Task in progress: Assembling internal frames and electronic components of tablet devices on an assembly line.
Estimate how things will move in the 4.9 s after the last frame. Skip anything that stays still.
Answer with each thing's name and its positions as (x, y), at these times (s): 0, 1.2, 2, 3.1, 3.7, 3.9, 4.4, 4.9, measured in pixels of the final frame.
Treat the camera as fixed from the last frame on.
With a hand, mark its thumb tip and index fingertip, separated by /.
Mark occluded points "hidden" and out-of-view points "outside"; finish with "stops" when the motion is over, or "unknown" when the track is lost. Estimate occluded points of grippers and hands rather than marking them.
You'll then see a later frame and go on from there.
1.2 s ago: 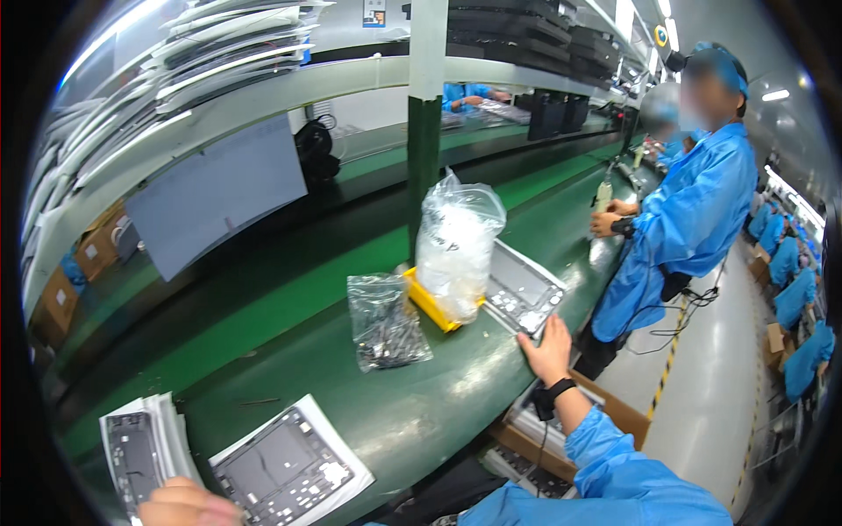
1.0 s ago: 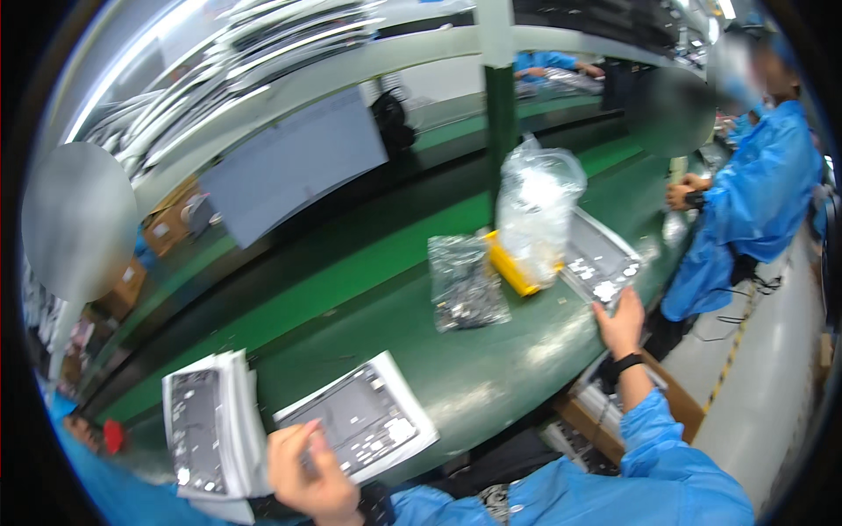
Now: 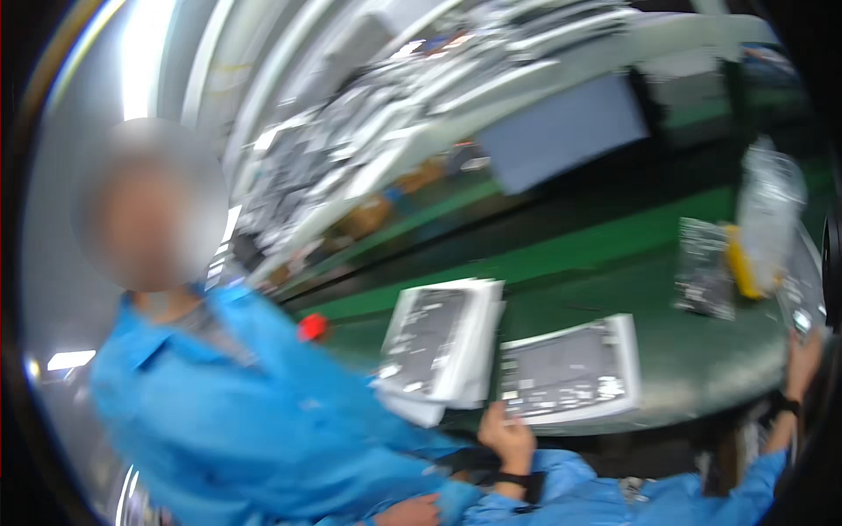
left hand: (521, 415)/(507, 405) (509, 420)/(502, 403) (514, 414)/(504, 400) (513, 415)/(507, 401) (511, 415)/(503, 402) (511, 414)/(503, 402) (510, 416)/(501, 404) (497, 408)/(502, 395)
right hand: (797, 335)/(814, 329) (783, 333)/(809, 326) (792, 337)/(818, 330) (793, 336)/(818, 329) (794, 336)/(819, 330) (793, 336)/(819, 329) (793, 336)/(819, 329) (787, 340)/(804, 343)

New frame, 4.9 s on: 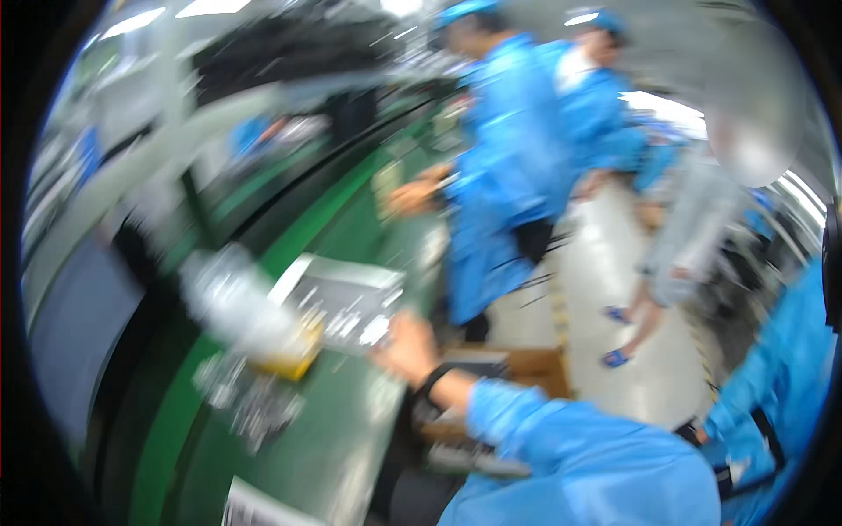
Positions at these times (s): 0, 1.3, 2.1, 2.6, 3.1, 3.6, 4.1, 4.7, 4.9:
left hand: outside (360, 516)/(350, 503) outside/(349, 521) (367, 520)/(349, 501) (371, 477)/(355, 457) (379, 473)/(361, 453) (378, 483)/(361, 462) stops
right hand: (377, 348)/(396, 330) (374, 343)/(393, 315) outside/(446, 486) (438, 512)/(456, 466) (458, 468)/(473, 443) unknown

